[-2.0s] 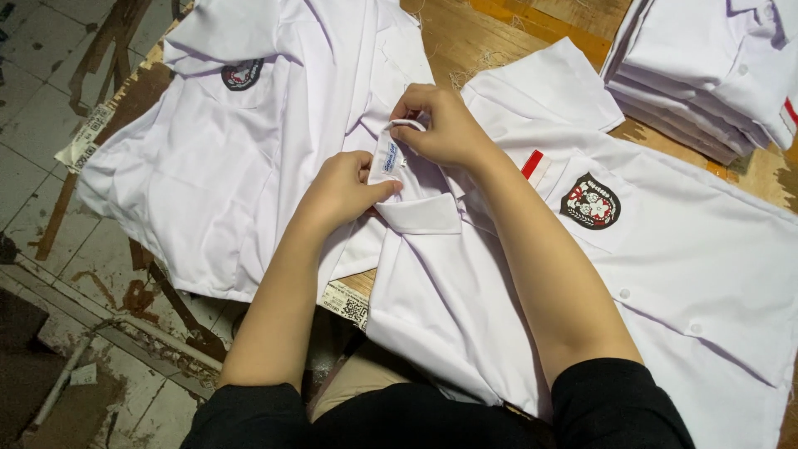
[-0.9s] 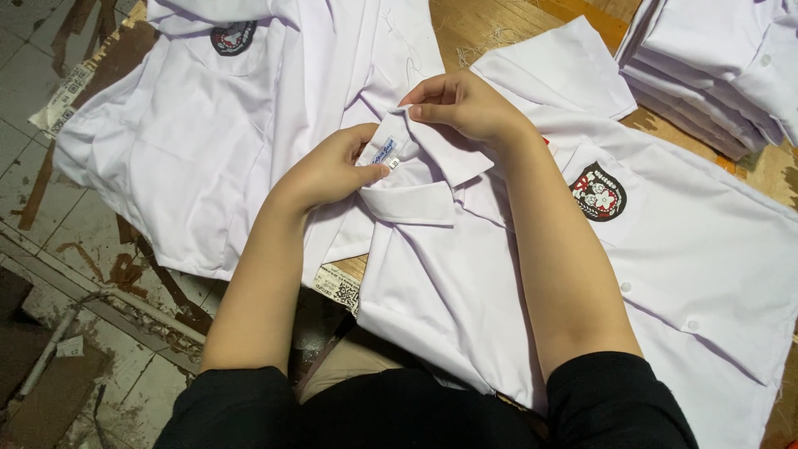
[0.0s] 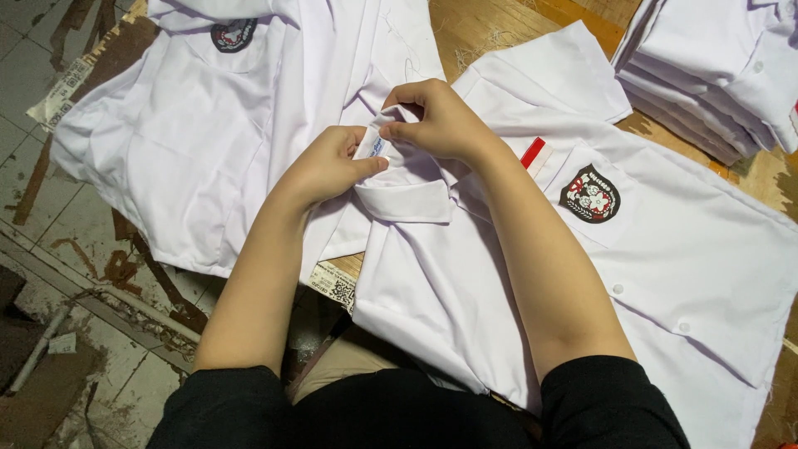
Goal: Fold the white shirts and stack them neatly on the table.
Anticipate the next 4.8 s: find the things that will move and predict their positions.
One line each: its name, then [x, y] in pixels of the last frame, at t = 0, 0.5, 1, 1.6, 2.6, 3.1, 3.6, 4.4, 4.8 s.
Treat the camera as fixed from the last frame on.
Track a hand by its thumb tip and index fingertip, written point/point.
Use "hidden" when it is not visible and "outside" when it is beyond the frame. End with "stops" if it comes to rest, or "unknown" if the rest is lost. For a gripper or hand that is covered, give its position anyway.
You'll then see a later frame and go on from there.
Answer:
left hand: [385, 160]/[375, 165] [379, 190]/[398, 160] [379, 179]/[375, 176] [377, 179]/[396, 172] [383, 148]/[391, 149] [383, 179]/[388, 150] [385, 182]/[386, 147] [416, 202]/[405, 157] [408, 188]/[394, 127]
right hand: [382, 132]/[387, 125] [372, 83]/[411, 120] [378, 80]/[412, 118] [393, 66]/[426, 115] [389, 69]/[409, 114] [458, 17]/[465, 50] [418, 240]/[424, 183] [424, 249]/[438, 192] [433, 243]/[453, 183]

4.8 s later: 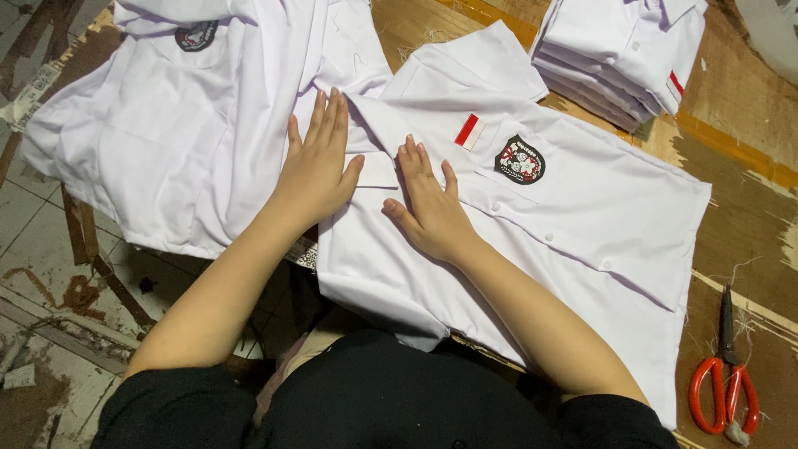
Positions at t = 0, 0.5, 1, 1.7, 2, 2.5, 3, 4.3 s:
left hand: [360, 156]/[343, 101] [372, 147]/[349, 135] [361, 140]/[353, 109] [370, 177]/[366, 142] [357, 145]/[349, 132] [333, 124]/[340, 104] [335, 114]/[340, 98] [338, 100]/[346, 102]
right hand: [385, 201]/[400, 149] [370, 205]/[381, 146] [375, 198]/[386, 142] [386, 197]/[382, 157] [387, 195]/[382, 158] [388, 194]/[383, 155] stops

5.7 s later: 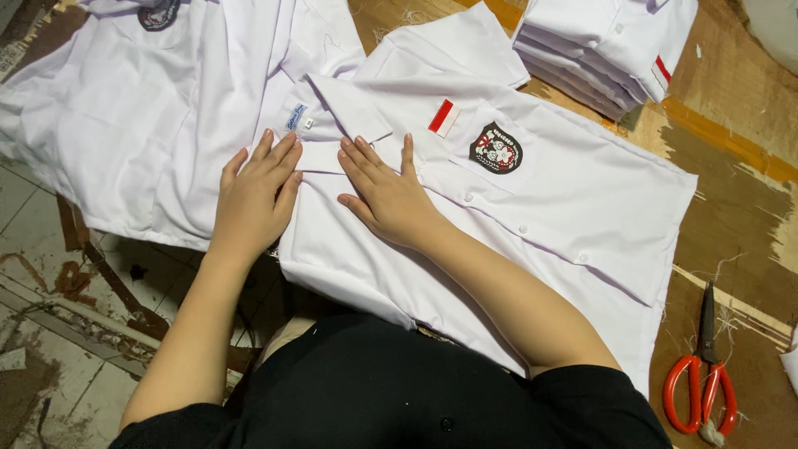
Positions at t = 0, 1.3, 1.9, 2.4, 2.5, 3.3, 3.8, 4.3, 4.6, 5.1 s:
white short-sleeved shirt with badge and flag patch: [478, 206] [478, 207] [493, 203] [507, 203] [507, 204] [519, 207] [512, 206] [515, 206] [517, 206] [528, 217]
left hand: [298, 174]/[301, 146] [304, 209]/[277, 190] [296, 216]/[290, 193] [316, 252]/[302, 203] [312, 249]/[302, 199] [334, 256]/[345, 237] [321, 253]/[333, 217] [316, 241]/[322, 210] [327, 248]/[333, 220] [303, 238]/[294, 194]
right hand: [338, 197]/[338, 154] [356, 183]/[355, 142] [441, 324]/[423, 295] [439, 313]/[431, 313] [441, 312]/[434, 311] [446, 308]/[442, 306] [510, 321]/[507, 322] [720, 399]/[711, 432] [638, 358]/[646, 340] [648, 370]/[672, 358]

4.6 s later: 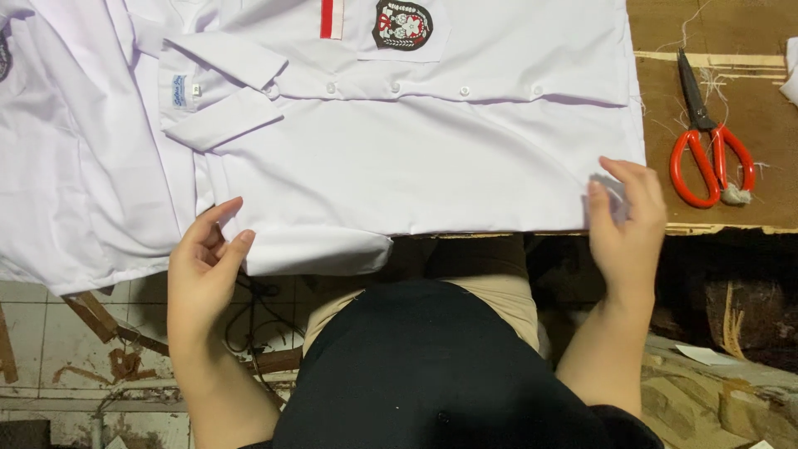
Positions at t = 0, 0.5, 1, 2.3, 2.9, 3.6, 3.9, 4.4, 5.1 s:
white short-sleeved shirt with badge and flag patch: [407, 95] [407, 98] [412, 105] [409, 99] [402, 118] [407, 125] [405, 130] [407, 132] [400, 134]
left hand: [246, 234]/[241, 205] [219, 236]/[190, 199] [217, 230]/[207, 206] [274, 93]/[272, 75] outside outside outside outside outside
right hand: [596, 184]/[598, 162] [619, 191]/[640, 167] [642, 192]/[652, 201] [726, 32]/[743, 4] outside outside outside outside outside

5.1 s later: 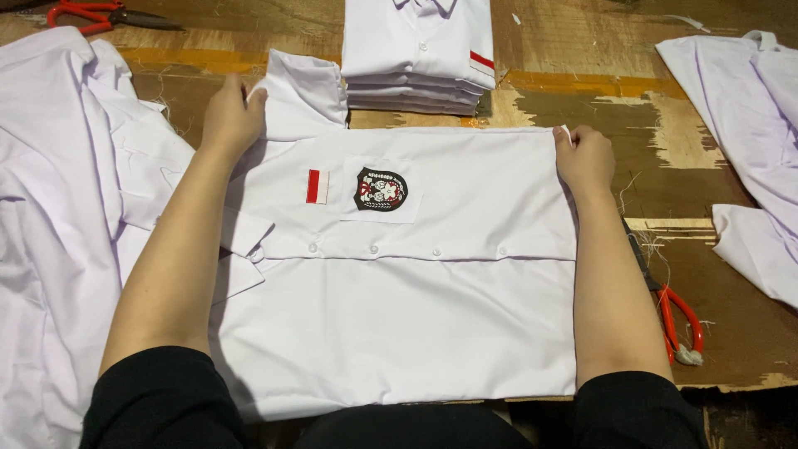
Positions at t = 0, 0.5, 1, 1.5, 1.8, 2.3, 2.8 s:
left hand: [263, 91]/[249, 99] [243, 84]/[234, 99] [231, 99]/[227, 91] [183, 83]/[192, 58] [186, 84]/[192, 57] [241, 97]/[247, 104] [219, 79]/[214, 121]
right hand: [558, 131]/[565, 146] [559, 133]/[564, 148] [561, 132]/[569, 152] [562, 132]/[568, 151] [563, 133]/[570, 149] [550, 134]/[576, 160] [553, 132]/[577, 156]

